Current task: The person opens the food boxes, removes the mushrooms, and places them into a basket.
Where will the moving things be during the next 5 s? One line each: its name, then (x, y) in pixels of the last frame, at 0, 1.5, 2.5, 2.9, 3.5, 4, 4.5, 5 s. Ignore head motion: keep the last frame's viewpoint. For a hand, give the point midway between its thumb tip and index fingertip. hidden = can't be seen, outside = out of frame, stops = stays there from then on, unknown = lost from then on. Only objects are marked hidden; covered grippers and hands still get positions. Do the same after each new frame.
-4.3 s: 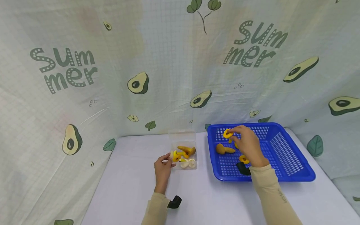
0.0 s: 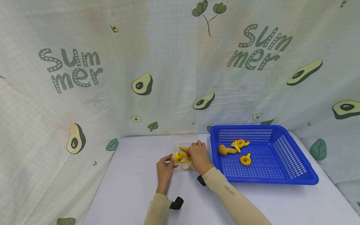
brown mushroom: (187, 151) (207, 142) (230, 146) (231, 148) (231, 157) stops
right hand: (193, 157) (211, 150) (236, 153) (238, 155) (238, 156) (223, 152) (202, 152) (187, 155)

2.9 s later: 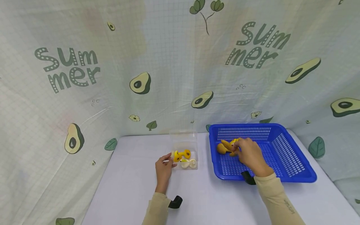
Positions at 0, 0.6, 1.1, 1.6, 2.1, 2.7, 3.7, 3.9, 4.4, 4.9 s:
brown mushroom: (229, 147) (229, 155) stops
right hand: (237, 154) (237, 154) (222, 150) (200, 151) (185, 154) (179, 159) (178, 161) (178, 161) (180, 162) (180, 155)

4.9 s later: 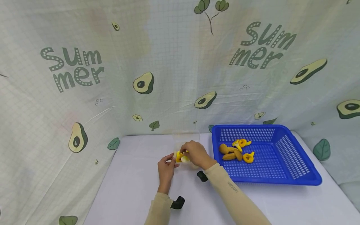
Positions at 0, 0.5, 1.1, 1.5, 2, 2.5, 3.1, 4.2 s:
yellow mushroom with white underside: (185, 158) (196, 148) (222, 143) (232, 147) (235, 157) (236, 162) hidden (247, 172)
right hand: (183, 155) (196, 143) (225, 136) (234, 141) (234, 151) (231, 156) (224, 147) (184, 157)

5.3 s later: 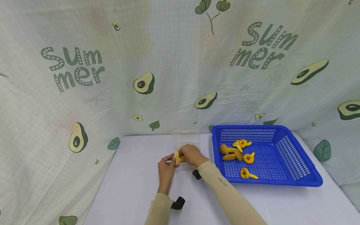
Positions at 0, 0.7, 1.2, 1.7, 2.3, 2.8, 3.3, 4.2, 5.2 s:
yellow mushroom: (179, 157) (181, 156) (188, 149) (203, 147) (222, 145) (231, 151) (236, 156) (231, 172) (231, 172)
right hand: (182, 161) (182, 158) (189, 154) (206, 152) (225, 149) (236, 154) (240, 159) (224, 154) (190, 155)

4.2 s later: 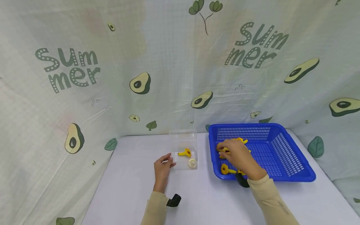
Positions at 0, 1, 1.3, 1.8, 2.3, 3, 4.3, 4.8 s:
yellow mushroom: (186, 153) (186, 153) (186, 153) (186, 153) (182, 154) (184, 156) (193, 150) (206, 147)
right hand: (220, 154) (187, 155) (186, 153) (187, 155) (187, 156) (185, 156) (196, 154) (210, 152)

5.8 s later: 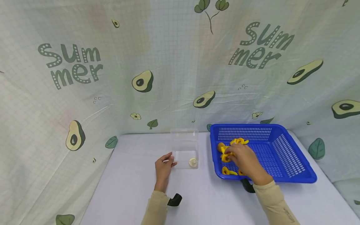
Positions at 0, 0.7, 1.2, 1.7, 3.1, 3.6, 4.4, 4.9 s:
yellow mushroom: (225, 156) (227, 163) stops
right hand: (229, 158) (225, 158) (205, 159) (192, 162) (189, 162) (191, 159) (193, 159) (194, 163)

